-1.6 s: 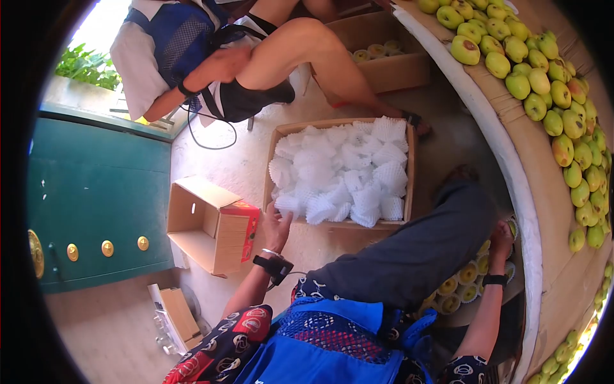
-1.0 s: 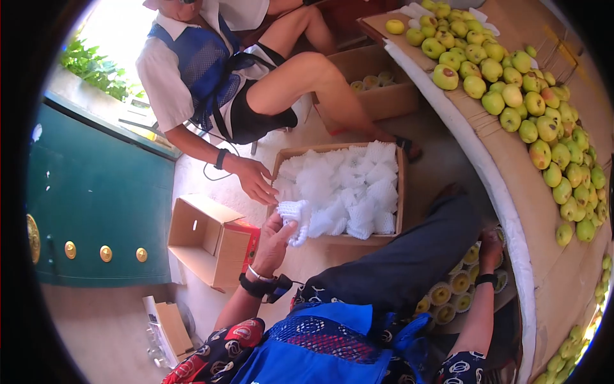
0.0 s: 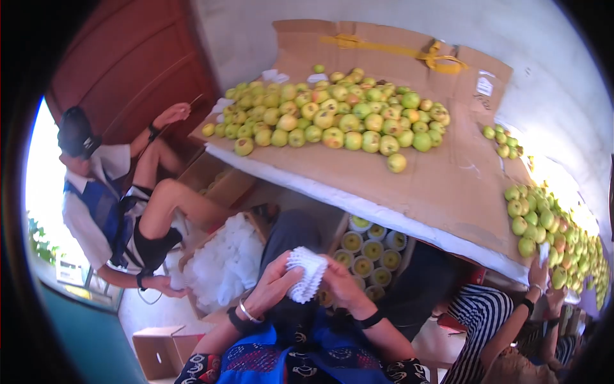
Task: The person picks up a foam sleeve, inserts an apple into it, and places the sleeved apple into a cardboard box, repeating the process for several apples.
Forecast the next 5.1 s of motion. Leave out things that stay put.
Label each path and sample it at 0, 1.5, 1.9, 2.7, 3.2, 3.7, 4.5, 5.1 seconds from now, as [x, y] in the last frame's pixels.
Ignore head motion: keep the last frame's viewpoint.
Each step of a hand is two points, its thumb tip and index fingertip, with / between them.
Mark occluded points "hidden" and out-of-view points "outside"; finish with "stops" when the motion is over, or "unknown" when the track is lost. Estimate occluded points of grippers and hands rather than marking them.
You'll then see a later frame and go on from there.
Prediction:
white foam net sleeve: [306, 273] [338, 276] [329, 282] [337, 256] [342, 258] [338, 258] [313, 238] [317, 231]
yellow-green apple with brown spot: [396, 163] [396, 163] [396, 163] [396, 163] [396, 163] [396, 163] [396, 163] [381, 183]
left hand: [302, 273]/[308, 260] [329, 268]/[327, 249] [320, 267]/[328, 262] [331, 272]/[322, 258] [336, 276]/[330, 266] [343, 280]/[341, 240] [312, 242]/[311, 238] [314, 240]/[307, 233]
right hand: [318, 264]/[307, 258] [355, 275]/[352, 265] [341, 277]/[340, 265] [332, 261]/[355, 239] [359, 241]/[356, 242] [337, 243]/[337, 247] [408, 155]/[415, 156] [375, 193]/[387, 175]

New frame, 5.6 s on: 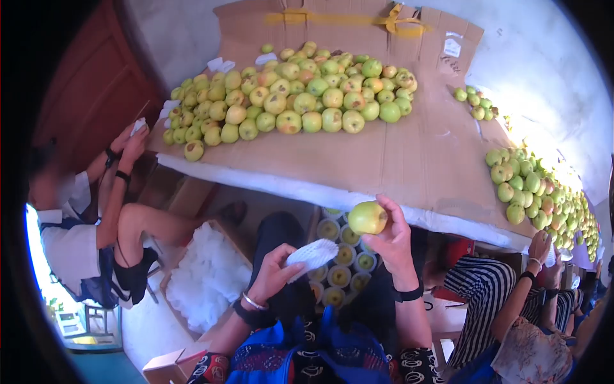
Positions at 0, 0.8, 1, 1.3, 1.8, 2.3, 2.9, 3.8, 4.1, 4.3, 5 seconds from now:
white foam net sleeve: [312, 257] [312, 271] [314, 255] [311, 262] [308, 262] [311, 261] [320, 248] [309, 251] [323, 254] [329, 253] [328, 265]
yellow-green apple with brown spot: [367, 218] [340, 260] [334, 256] [328, 261] [320, 268] [323, 270] [320, 261] [310, 256] [323, 261] [331, 259] [334, 270]
left hand: [302, 263]/[300, 259] [302, 270]/[299, 256] [312, 269]/[304, 250] [319, 273]/[315, 256] [309, 266]/[310, 263] [307, 272]/[306, 269] [316, 267]/[310, 253] [308, 266]/[296, 247] [317, 271]/[310, 254] [315, 273]/[314, 263] [301, 249]/[298, 234]
right hand: [364, 235]/[376, 201] [357, 259]/[334, 250] [344, 260]/[333, 249] [335, 263]/[327, 253] [318, 278]/[326, 257] [313, 282]/[328, 260] [324, 273]/[338, 251] [319, 277]/[330, 256] [322, 274]/[334, 251] [330, 274]/[341, 250] [329, 267]/[334, 251]

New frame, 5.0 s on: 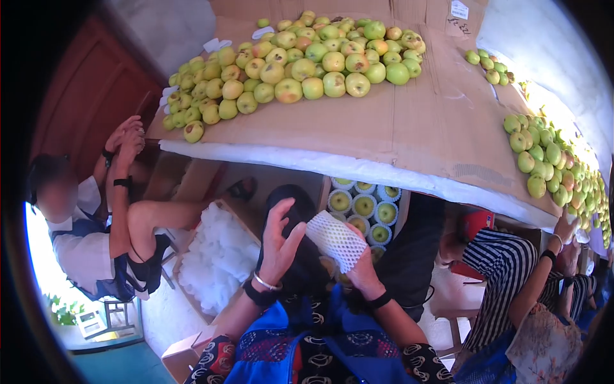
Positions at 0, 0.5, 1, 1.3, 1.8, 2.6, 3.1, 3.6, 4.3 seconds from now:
white foam net sleeve: [336, 241] [333, 249] [312, 241] [317, 241] [323, 244] [308, 248] [310, 239] [310, 235] [320, 240]
yellow-green apple with brown spot: [342, 246] [335, 250] [312, 239] [317, 241] [325, 245] [311, 247] [310, 236] [312, 231] [324, 237]
left hand: [303, 225]/[300, 208] [312, 220]/[326, 226] [293, 215]/[309, 216] [297, 218]/[312, 219] [310, 226]/[316, 227] [303, 228]/[319, 223] [295, 221]/[311, 223] [291, 221]/[309, 218] [302, 225]/[322, 220]
right hand: [337, 243]/[342, 224] [327, 252]/[333, 236] [344, 250]/[350, 230] [324, 249]/[327, 239] [321, 254]/[329, 228] [329, 249]/[332, 237] [319, 253]/[326, 238] [322, 249]/[324, 244] [306, 256]/[340, 212]

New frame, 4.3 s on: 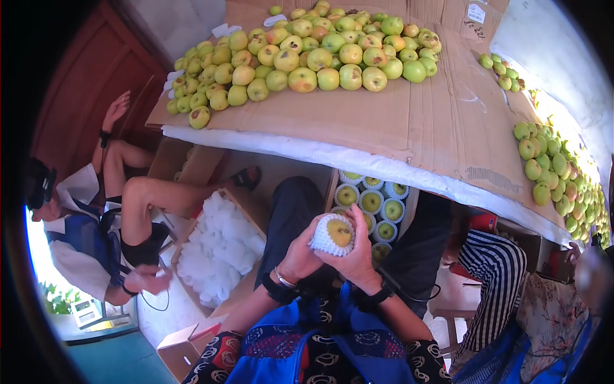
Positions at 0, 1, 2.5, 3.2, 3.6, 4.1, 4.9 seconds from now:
white foam net sleeve: [333, 236] [310, 238] [331, 236] [333, 234] [336, 225] [348, 193] [346, 193]
yellow-green apple with brown spot: [337, 233] [310, 238] [331, 236] [334, 234] [339, 224] [349, 192] [346, 193]
left hand: [314, 220]/[335, 216] [294, 218]/[317, 219] [316, 218]/[329, 220] [316, 218]/[330, 219] [318, 215]/[332, 216] [293, 221]/[306, 218] unknown
right hand: [318, 252]/[354, 208] [297, 257]/[319, 209] [343, 235]/[341, 235] [337, 240]/[341, 231] [341, 226]/[344, 219] [347, 192]/[354, 194] [343, 191]/[358, 193]

